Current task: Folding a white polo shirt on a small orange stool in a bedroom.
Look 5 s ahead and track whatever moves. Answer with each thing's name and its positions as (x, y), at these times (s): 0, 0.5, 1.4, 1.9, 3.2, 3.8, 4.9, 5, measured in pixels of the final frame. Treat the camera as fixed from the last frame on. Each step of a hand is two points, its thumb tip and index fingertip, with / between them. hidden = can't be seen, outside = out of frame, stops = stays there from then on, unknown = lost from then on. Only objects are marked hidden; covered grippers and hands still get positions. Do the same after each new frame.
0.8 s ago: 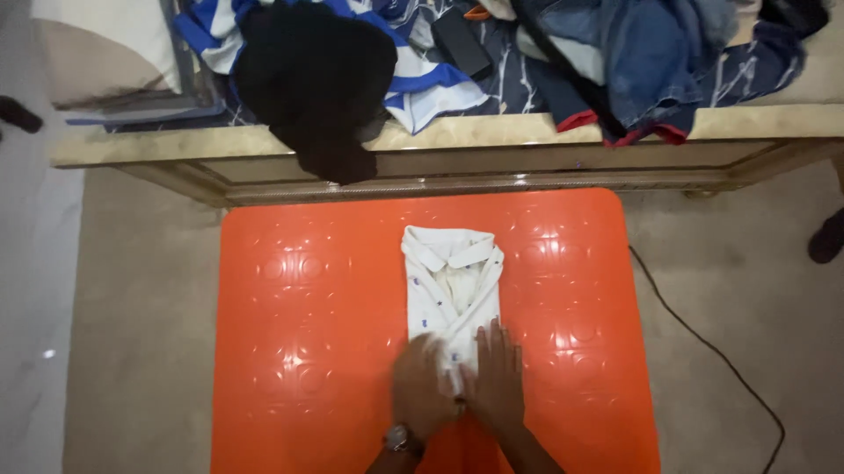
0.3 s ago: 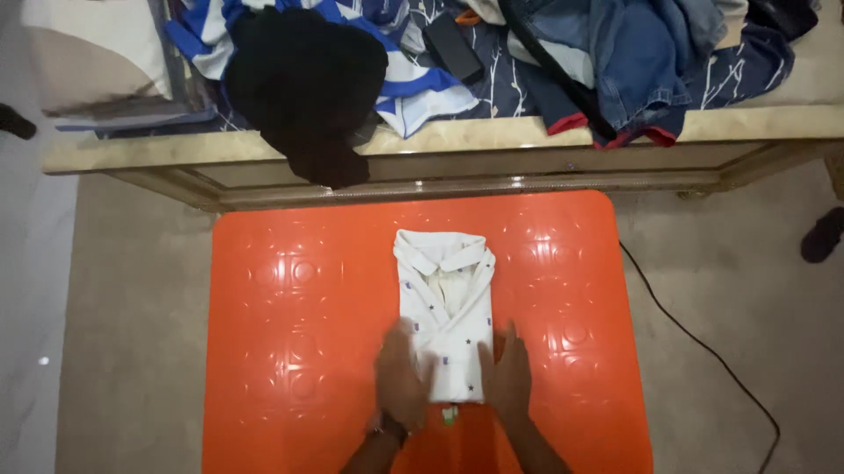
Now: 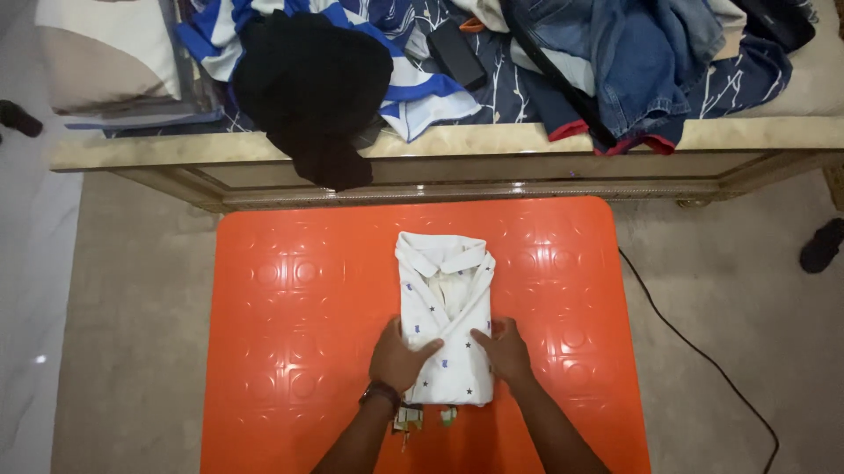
white patterned polo shirt: (446, 320) (452, 331) (454, 340) (458, 345) (466, 342) (468, 368) (352, 362) (330, 353)
left hand: (439, 340)/(406, 320) (434, 345)/(430, 343) (419, 365)/(415, 358) (422, 350)/(416, 349) (435, 341)/(430, 331) (443, 373)/(428, 353) (319, 377)/(313, 367) (298, 367)/(293, 356)
right hand: (473, 331)/(493, 323) (483, 334)/(478, 337) (490, 374)/(494, 358) (488, 360)/(488, 350) (498, 343)/(489, 336) (490, 374)/(493, 366) (396, 371)/(394, 346) (376, 363)/(375, 337)

